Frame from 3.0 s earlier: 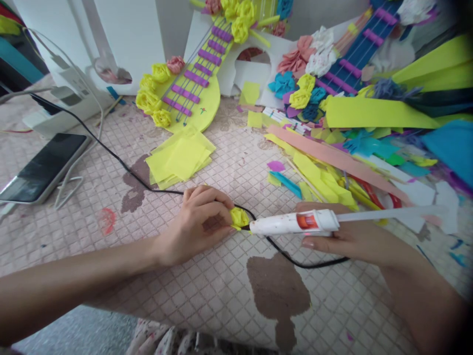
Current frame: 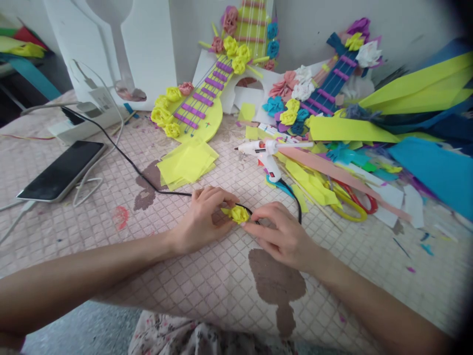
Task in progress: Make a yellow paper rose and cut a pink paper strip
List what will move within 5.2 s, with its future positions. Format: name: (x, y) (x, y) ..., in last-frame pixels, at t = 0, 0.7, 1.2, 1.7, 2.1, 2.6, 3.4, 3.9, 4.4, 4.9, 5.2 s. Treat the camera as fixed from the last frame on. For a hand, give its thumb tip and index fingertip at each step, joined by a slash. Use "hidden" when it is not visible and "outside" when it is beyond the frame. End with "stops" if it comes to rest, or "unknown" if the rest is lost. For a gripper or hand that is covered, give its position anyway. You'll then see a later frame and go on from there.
thin wooden skewer: (318, 205) (318, 205) (318, 205) (313, 198) (310, 193) (307, 189) (270, 229) (256, 250) (256, 250) (270, 225) (268, 225)
right hand: (261, 233)/(243, 229) (259, 232)/(240, 228) (264, 219)/(253, 214) (292, 196)/(283, 194) (303, 187)/(302, 189) (307, 187)/(307, 189) (263, 228)/(253, 228) (256, 240)/(239, 233) (255, 241)/(239, 233) (267, 221)/(255, 217) (265, 222)/(254, 218)

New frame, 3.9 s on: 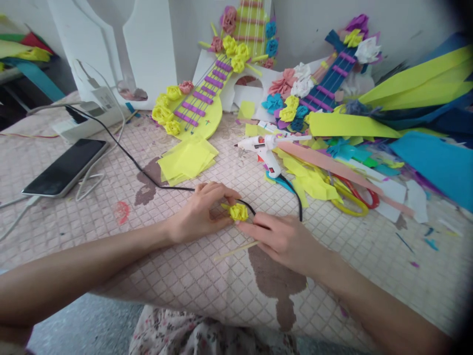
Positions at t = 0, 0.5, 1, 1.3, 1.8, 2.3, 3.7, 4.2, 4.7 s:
thin wooden skewer: (255, 244) (255, 244) (269, 219) (267, 218) (267, 219) (266, 208) (258, 227) (253, 231) (259, 224)
left hand: (233, 217)/(239, 202) (234, 216)/(239, 204) (231, 216)/(237, 204) (231, 216)/(238, 204) (230, 217)/(239, 203) (240, 234)/(238, 195) (240, 232)/(243, 199) (243, 234)/(244, 200) (241, 220)/(240, 201)
right hand: (255, 234)/(238, 227) (254, 235)/(238, 227) (266, 215)/(254, 211) (264, 216)/(253, 212) (263, 217)/(253, 213) (267, 213)/(267, 215) (259, 229)/(257, 229) (247, 236)/(250, 232) (256, 226)/(253, 230)

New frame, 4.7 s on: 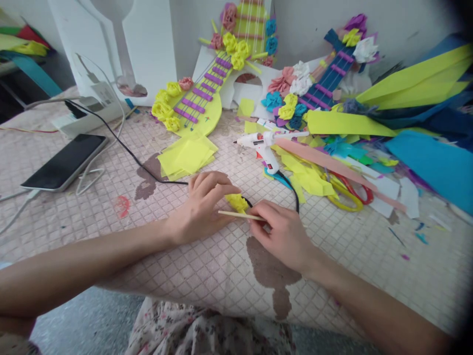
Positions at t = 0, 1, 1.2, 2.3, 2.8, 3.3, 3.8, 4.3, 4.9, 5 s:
left hand: (239, 214)/(239, 195) (240, 213)/(242, 214) (240, 211)/(242, 214) (239, 211)/(239, 213) (237, 209)/(237, 211) (241, 211)/(237, 209) (238, 211)/(235, 213) (236, 216)/(236, 217) stops
right hand: (254, 219)/(251, 223) (253, 217)/(251, 221) (253, 217)/(250, 221) (251, 215)/(247, 218) (254, 214)/(248, 216) (254, 215)/(249, 219) (254, 215)/(249, 219) (254, 220)/(248, 222) (260, 217)/(254, 215) (261, 218)/(254, 212)

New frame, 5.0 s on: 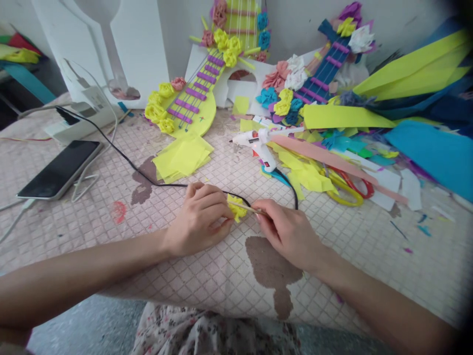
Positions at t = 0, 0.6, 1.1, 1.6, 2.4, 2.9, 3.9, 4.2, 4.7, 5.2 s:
thin wooden skewer: (257, 211) (270, 225) (269, 226) (269, 226) (271, 224) (251, 216) (269, 225) stops
left hand: (232, 217)/(232, 220) (231, 217)/(233, 219) (231, 217)/(232, 220) (233, 220)/(236, 214) (220, 215)/(224, 215) (222, 217)/(228, 205) (225, 215)/(226, 215) stops
right hand: (259, 217)/(252, 212) (241, 224)/(245, 217) (245, 219)/(246, 217) (246, 220)/(248, 221) (247, 226)/(242, 224) (254, 220)/(244, 217) (242, 220)/(239, 220) stops

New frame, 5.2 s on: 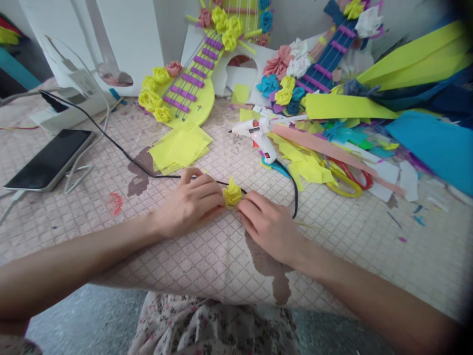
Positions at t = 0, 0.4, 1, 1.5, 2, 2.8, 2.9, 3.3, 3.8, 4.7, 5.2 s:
thin wooden skewer: (270, 214) (274, 211) (279, 210) (280, 210) (279, 210) (282, 213) (283, 214) (284, 214) (284, 215) (284, 212) (251, 211)
right hand: (243, 213)/(239, 214) (239, 212)/(239, 213) (238, 209)/(239, 214) (240, 209)/(241, 213) (240, 209)/(239, 213) (239, 210)/(239, 213) (240, 210)/(237, 212) (240, 210)/(239, 214) (239, 210)/(237, 210) (241, 210)/(238, 212) (256, 215)/(254, 219)

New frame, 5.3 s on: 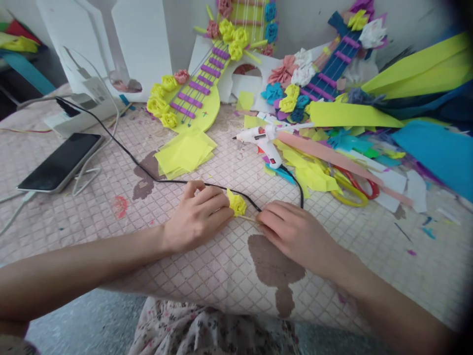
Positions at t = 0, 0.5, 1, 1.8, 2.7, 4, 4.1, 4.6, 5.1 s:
white hot glue gun: (265, 140) (265, 140) (263, 137) (306, 179) (285, 203) (283, 201) (284, 201) (294, 182) (278, 160)
thin wooden skewer: (257, 221) (314, 180) hidden hidden (294, 169) (294, 169) (294, 169) hidden hidden
right hand: (264, 224)/(263, 229) (315, 182)/(311, 182) (278, 162)/(282, 152) (296, 202)/(292, 193) (286, 217)/(295, 216) (284, 215)/(293, 215) (284, 214)/(294, 214) (293, 199)/(292, 195) (276, 175)/(276, 168)

